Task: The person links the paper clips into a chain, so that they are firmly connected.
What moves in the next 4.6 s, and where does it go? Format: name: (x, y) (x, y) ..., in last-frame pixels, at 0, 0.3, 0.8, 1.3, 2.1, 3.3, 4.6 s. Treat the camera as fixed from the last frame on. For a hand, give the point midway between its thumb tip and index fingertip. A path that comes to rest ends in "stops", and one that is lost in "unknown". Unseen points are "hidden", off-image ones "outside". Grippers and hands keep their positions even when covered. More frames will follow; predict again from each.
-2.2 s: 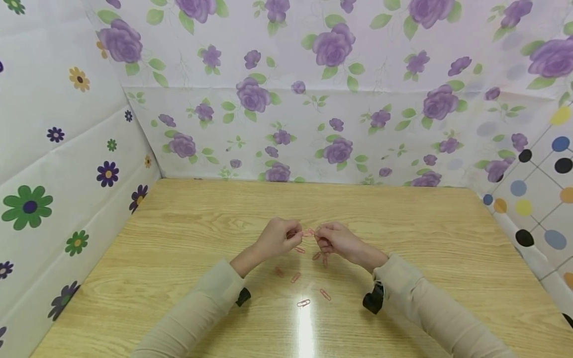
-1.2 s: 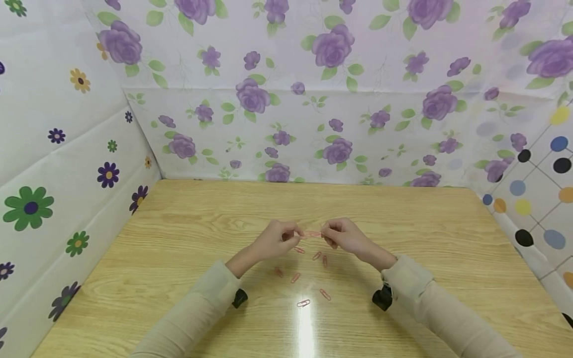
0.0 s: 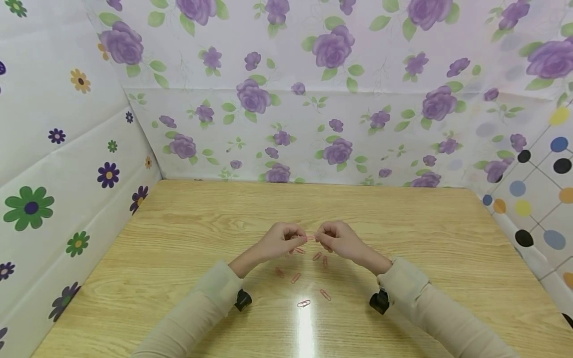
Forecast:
chain of pink paper clips: (291, 248) (290, 248) (285, 250) (282, 250) (283, 252) (287, 255) (303, 246)
pink paper clip: (325, 261) (325, 261) (325, 261) (325, 260) (330, 259) (332, 243) (322, 245)
right hand: (313, 237) (314, 236) (322, 247) (321, 259) (325, 258) (327, 249) (323, 247)

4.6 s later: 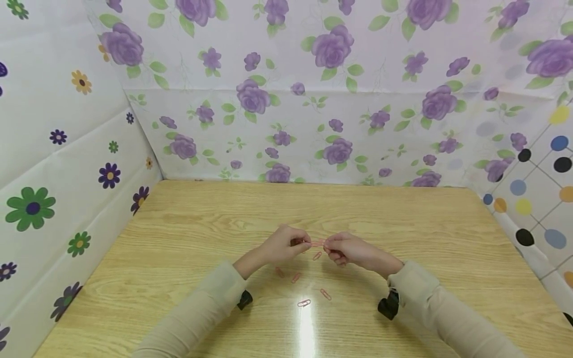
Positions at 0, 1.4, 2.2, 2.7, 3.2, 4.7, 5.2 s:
chain of pink paper clips: (303, 246) (296, 256) (288, 257) (281, 256) stops
pink paper clip: (321, 245) (319, 247) (313, 245) (306, 240) stops
pink paper clip: (318, 256) (318, 256) (318, 256) (318, 256) (318, 256) (322, 249) (332, 247)
left hand: (306, 245) (308, 246) (305, 245) (298, 241) stops

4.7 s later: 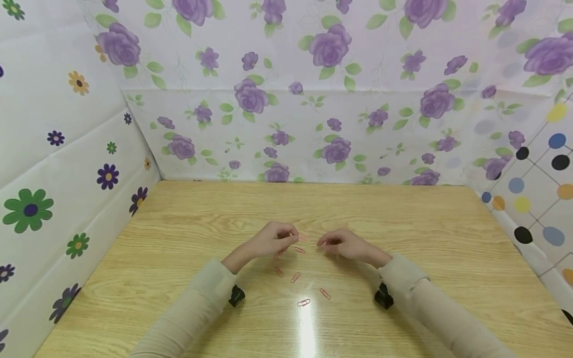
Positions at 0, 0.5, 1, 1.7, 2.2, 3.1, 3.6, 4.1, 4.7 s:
pink paper clip: (321, 249) (331, 246) (331, 246) (318, 242) (315, 241) (315, 238) (312, 238) (311, 238) (306, 233)

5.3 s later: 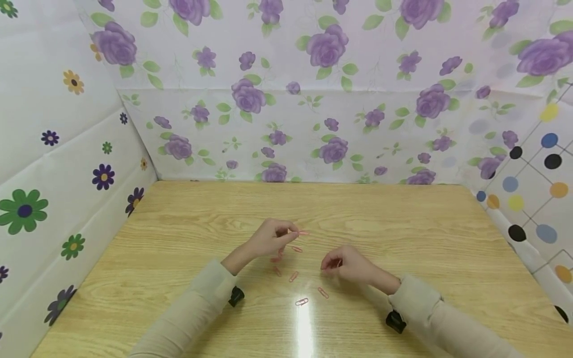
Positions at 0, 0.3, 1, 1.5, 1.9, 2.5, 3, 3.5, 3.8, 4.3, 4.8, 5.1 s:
pink paper clip: (323, 292) (323, 292) (323, 294) (324, 292) (328, 288) (329, 259) (331, 258) (336, 252) (335, 251) (339, 257) stops
right hand: (318, 270) (320, 284) (319, 290) (318, 291) (323, 282) (324, 256) (326, 253) (328, 255) (330, 252) (334, 260) (334, 258) (339, 258)

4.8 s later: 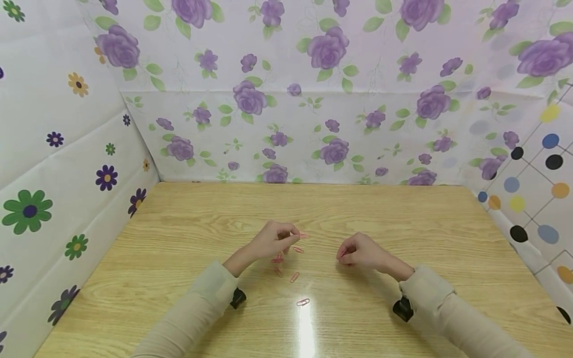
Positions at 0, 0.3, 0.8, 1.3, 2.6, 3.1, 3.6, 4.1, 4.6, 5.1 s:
pink paper clip: (340, 258) (343, 256) (343, 261) (341, 262) (337, 246) (319, 237) stops
right hand: (335, 258) (340, 258) (339, 261) (336, 258) (332, 241) (319, 230) (316, 240) stops

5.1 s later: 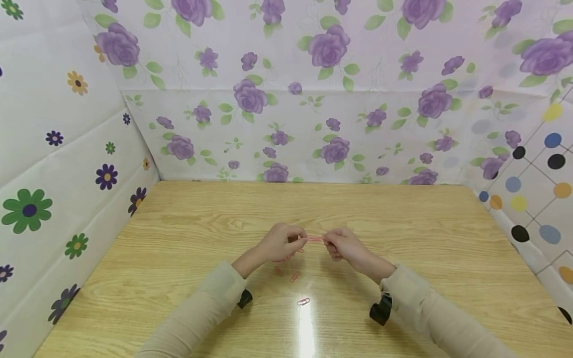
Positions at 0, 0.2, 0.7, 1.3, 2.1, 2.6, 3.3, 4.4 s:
chain of pink paper clips: (286, 259) (284, 258) (285, 260) (280, 258) (269, 247) (264, 249) stops
pink paper clip: (318, 240) (320, 239) (316, 239) (314, 239) (285, 228) (279, 228) stops
left hand: (303, 240) (300, 240) (301, 241) (305, 238) (279, 228) (272, 229) stops
right hand: (321, 239) (323, 239) (318, 238) (315, 239) (303, 240) (293, 244) stops

